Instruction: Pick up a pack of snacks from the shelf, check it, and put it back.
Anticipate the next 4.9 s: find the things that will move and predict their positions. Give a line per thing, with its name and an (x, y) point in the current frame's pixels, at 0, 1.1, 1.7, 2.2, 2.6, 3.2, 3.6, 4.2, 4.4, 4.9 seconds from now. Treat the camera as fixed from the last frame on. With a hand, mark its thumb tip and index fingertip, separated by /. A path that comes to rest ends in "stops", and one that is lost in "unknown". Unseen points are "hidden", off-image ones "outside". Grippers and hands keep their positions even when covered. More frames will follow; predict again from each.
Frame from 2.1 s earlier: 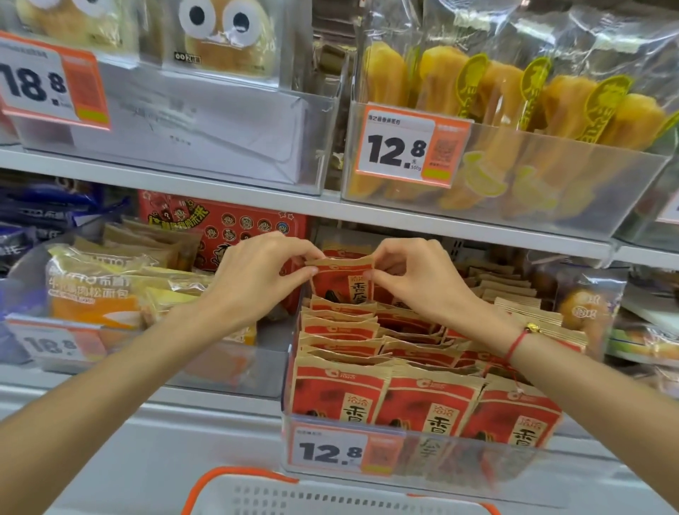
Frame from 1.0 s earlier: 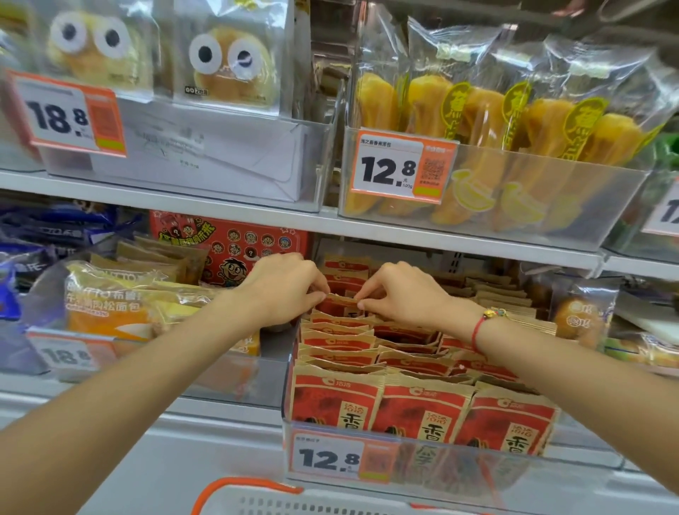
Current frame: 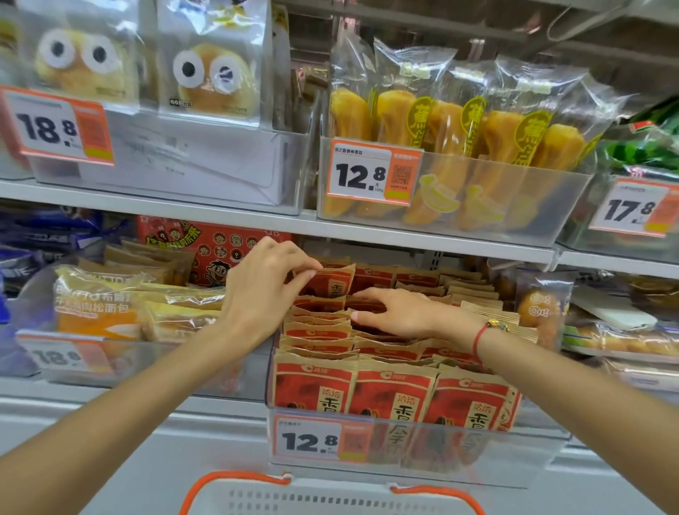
red and tan sunflower seed packet: (328, 284) (415, 432) (437, 456) (438, 478) (399, 405) (391, 407) (397, 441) (414, 491) (415, 496) (416, 446)
left hand: (315, 269)/(320, 264) (398, 419)/(387, 380) (418, 478)/(413, 429) (419, 486)/(419, 450) (378, 430)/(375, 391) (373, 434)/(356, 394) (440, 492)/(382, 414) outside/(399, 435) outside/(400, 441) (402, 463)/(382, 416)
right hand: (347, 309)/(351, 292) (432, 419)/(426, 369) (469, 407)/(459, 402) (476, 397)/(462, 393) (435, 455)/(417, 400) (415, 476)/(429, 420) outside/(410, 460) (426, 477)/(382, 441) (431, 490)/(382, 444) outside/(424, 388)

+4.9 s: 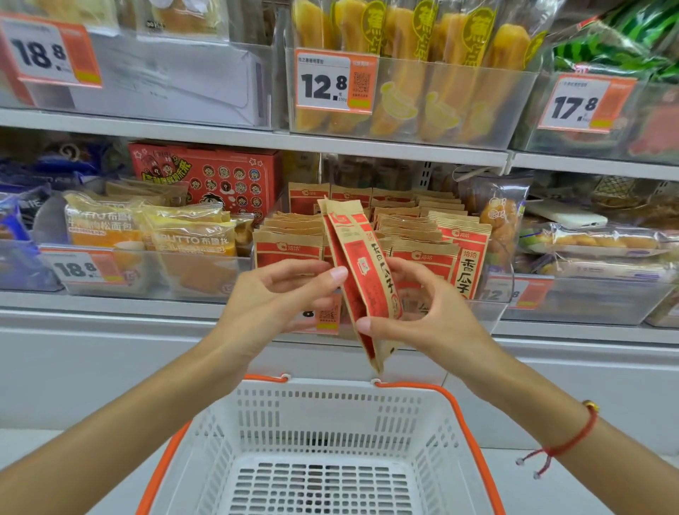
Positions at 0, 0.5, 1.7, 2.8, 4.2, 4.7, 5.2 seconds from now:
red and tan sunflower seed packet: (363, 281) (361, 291) (339, 275) (350, 222) (297, 199) (297, 202) (305, 212)
left hand: (343, 276)/(337, 265) (337, 283)/(339, 262) (341, 256)/(339, 255) (311, 200)/(330, 179) (282, 192)/(287, 182) (287, 189)/(290, 184) (298, 199)/(300, 198)
right hand: (352, 325)/(377, 253) (385, 281)/(389, 260) (372, 308)/(364, 274) (385, 205)/(379, 181) (311, 209)/(315, 204) (311, 192)/(310, 190) (318, 197)/(313, 196)

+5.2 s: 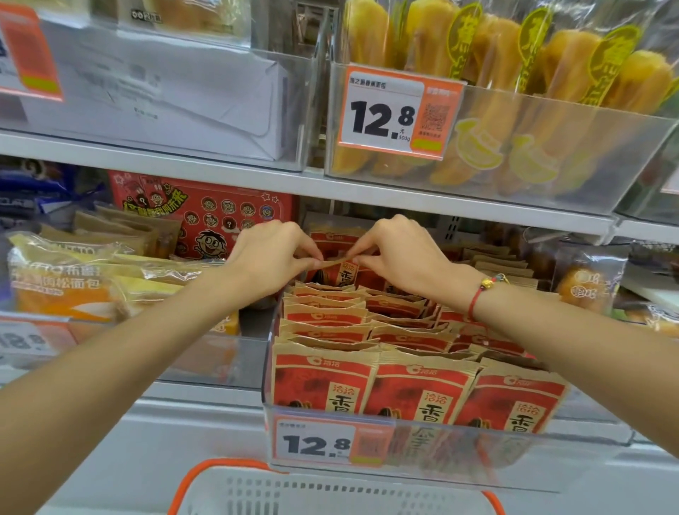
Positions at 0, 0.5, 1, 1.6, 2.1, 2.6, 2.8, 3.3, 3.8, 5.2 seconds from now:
red and tan sunflower seed packet: (334, 275) (327, 275) (327, 276) (327, 275) (327, 277) (342, 291) stops
red and tan sunflower seed packet: (334, 243) (334, 243) (334, 243) (329, 248) (335, 251) (381, 236) (392, 236) (460, 241) (433, 447) (452, 482)
left hand: (324, 254)/(326, 250) (312, 243)/(315, 241) (325, 241)/(314, 246) (318, 253)/(320, 254) (318, 250)/(313, 254) (352, 259)/(346, 214) (353, 246)/(333, 186) (429, 289)/(406, 244) (402, 462)/(388, 415) (423, 494)/(417, 448)
right hand: (350, 252)/(342, 249) (338, 265)/(334, 262) (351, 251)/(348, 247) (347, 248)/(343, 251) (359, 246)/(359, 249) (421, 210)/(420, 214) (461, 196)/(463, 200) (512, 261)/(553, 168) (471, 464)/(462, 391) (495, 432)/(479, 410)

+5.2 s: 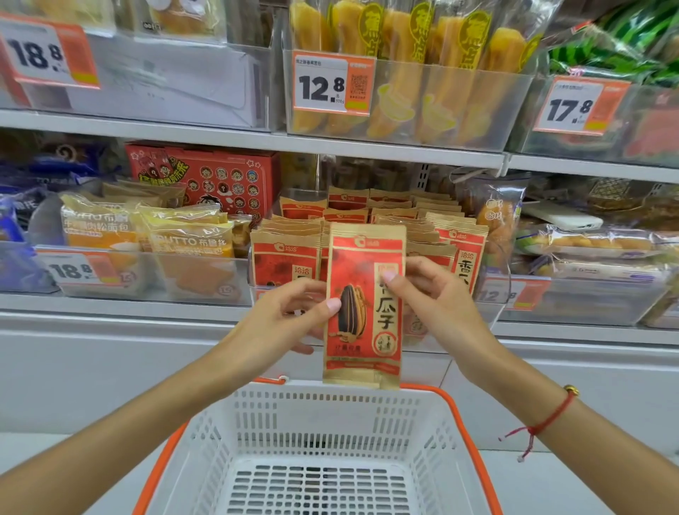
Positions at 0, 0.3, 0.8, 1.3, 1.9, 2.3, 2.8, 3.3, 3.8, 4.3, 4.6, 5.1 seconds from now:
red and tan sunflower seed packet: (364, 305) (344, 266) (337, 260) (322, 279) (349, 295) (363, 314) (364, 319) (357, 296) (339, 267) (347, 254) (341, 246) (313, 145)
left hand: (339, 299)/(344, 291) (319, 268)/(323, 259) (356, 274)/(315, 245) (342, 275)/(341, 260) (331, 285)/(329, 271) (346, 303)/(350, 284) (341, 312)/(345, 298) (329, 290)/(333, 272) (313, 269)/(309, 253) (313, 251)/(316, 243) (310, 252)/(312, 233) (278, 163)/(280, 137)
right hand: (385, 268)/(379, 261) (364, 306)/(355, 273) (351, 308)/(356, 258) (336, 344)/(347, 244) (363, 289)/(377, 259) (388, 273)/(390, 259) (396, 265)/(400, 257) (380, 278)/(387, 253) (364, 294)/(376, 255) (377, 294)/(350, 274) (395, 260)/(357, 277) (355, 169)/(349, 150)

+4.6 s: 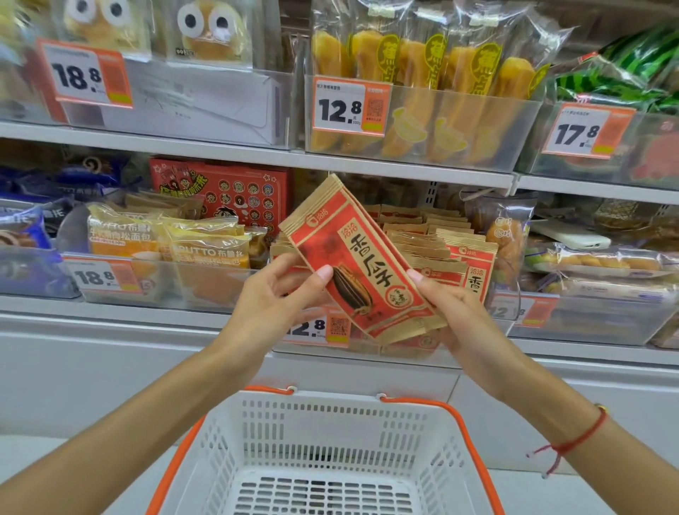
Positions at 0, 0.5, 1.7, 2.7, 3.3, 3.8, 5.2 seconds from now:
red and tan sunflower seed packet: (361, 262) (337, 169) (312, 204) (316, 217) (323, 198) stops
red and tan sunflower seed packet: hidden (365, 297) (365, 297) (365, 297) (365, 297) (365, 297) (371, 284)
left hand: (329, 267)/(331, 248) (302, 183)/(305, 159) (293, 191)/(294, 198) (296, 209)/(291, 216) (308, 211)/(320, 207) (327, 259)/(333, 239) (354, 267)/(355, 246)
right hand: (412, 277)/(374, 292) (375, 190)/(369, 172) (321, 210)/(328, 218) (334, 218)/(342, 233) (359, 241)/(346, 240) (372, 296)/(366, 252) (386, 263)/(388, 248)

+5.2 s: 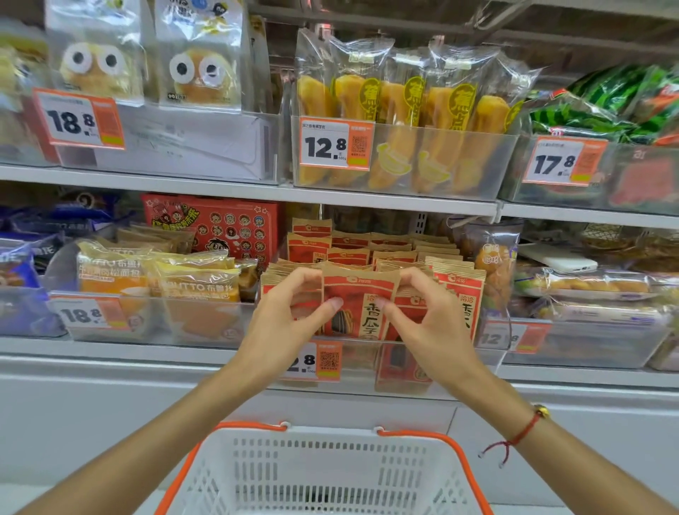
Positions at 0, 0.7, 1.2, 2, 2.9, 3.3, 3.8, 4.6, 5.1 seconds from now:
red and tan sunflower seed packet: (359, 319) (357, 339) (355, 342) (357, 353) (352, 333) (356, 319) (345, 325) (380, 364) (384, 390)
left hand: (341, 302)/(341, 280) (344, 323)/(344, 306) (341, 343)/(346, 335) (344, 359)/(350, 345) (340, 339)/(330, 320) (386, 355)/(346, 314) (334, 328)/(355, 321) (348, 357)/(359, 348) (359, 384)/(363, 359)
right hand: (373, 297)/(374, 282) (378, 329)/(375, 308) (375, 338)/(368, 329) (383, 343)/(378, 328) (371, 360)/(370, 328) (359, 363)/(369, 313) (347, 373)/(349, 311) (392, 331)/(401, 322) (407, 319)/(401, 317)

